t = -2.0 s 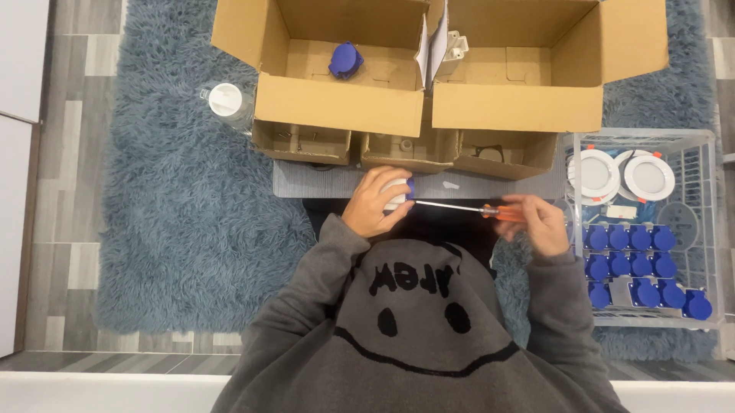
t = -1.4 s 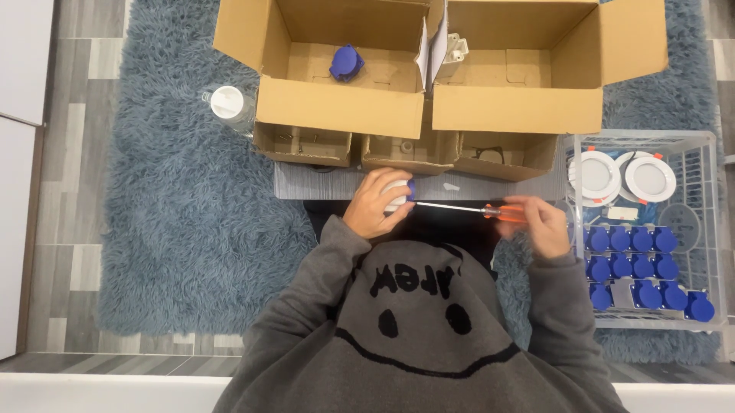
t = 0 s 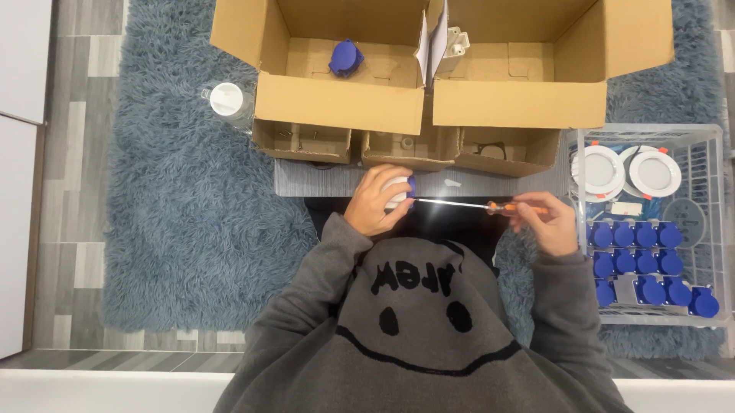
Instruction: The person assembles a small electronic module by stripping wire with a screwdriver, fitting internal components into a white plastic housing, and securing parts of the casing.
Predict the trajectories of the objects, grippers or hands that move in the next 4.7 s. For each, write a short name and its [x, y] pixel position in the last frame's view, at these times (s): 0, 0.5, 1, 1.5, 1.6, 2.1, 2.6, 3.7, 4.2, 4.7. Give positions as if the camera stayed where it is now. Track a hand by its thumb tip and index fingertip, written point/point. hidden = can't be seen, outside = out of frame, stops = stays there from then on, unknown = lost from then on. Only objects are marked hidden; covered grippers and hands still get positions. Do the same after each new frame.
orange-handled screwdriver: [482, 206] [482, 209] [480, 203] [480, 202] [480, 202] [480, 202] [484, 203] [491, 196] [498, 200] [496, 203]
left hand: [413, 200]/[413, 188] [413, 199]/[413, 187] [412, 198]/[412, 186] [410, 197]/[412, 185] [409, 197]/[411, 185] [409, 197]/[411, 185] [411, 196]/[412, 185] [412, 206]/[404, 166] [420, 205]/[419, 180] [417, 201]/[421, 194]
right hand: [519, 203]/[519, 196] [532, 197]/[516, 196] [516, 203]/[508, 194] [513, 209]/[522, 185] [521, 202]/[511, 189] [516, 202]/[515, 189] [523, 209]/[523, 200] [529, 212]/[536, 202] [557, 202]/[551, 193] [556, 202]/[550, 194]

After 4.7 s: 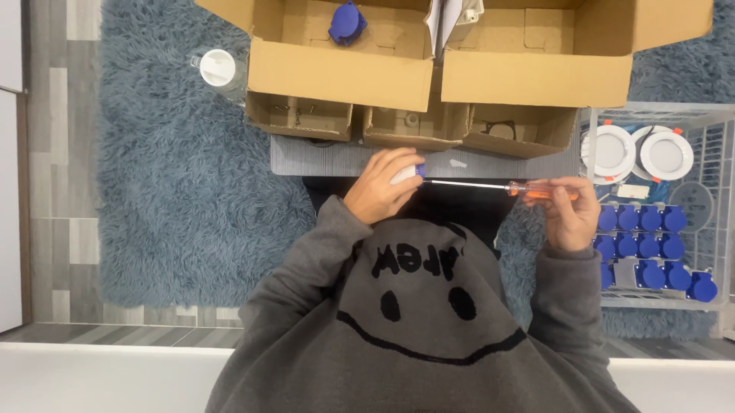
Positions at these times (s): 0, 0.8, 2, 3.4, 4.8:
right hand: [564, 188]/[559, 179] [545, 190]/[535, 185] [539, 185]/[528, 183] [536, 187]/[527, 180] [526, 194]/[528, 181]

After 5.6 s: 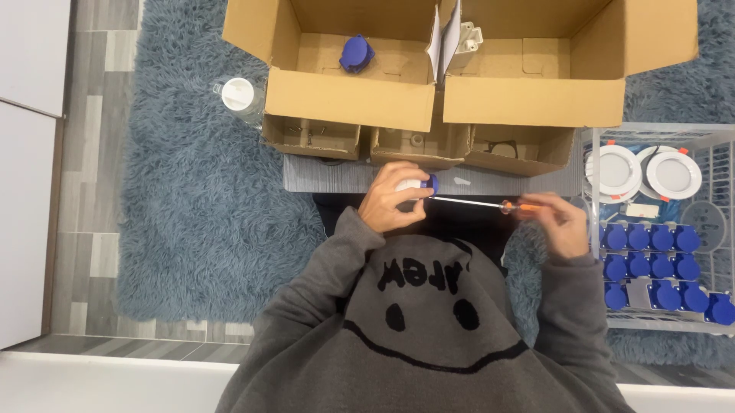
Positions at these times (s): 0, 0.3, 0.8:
right hand: [537, 207]/[526, 198] [532, 213]/[530, 206] [538, 223]/[542, 214]

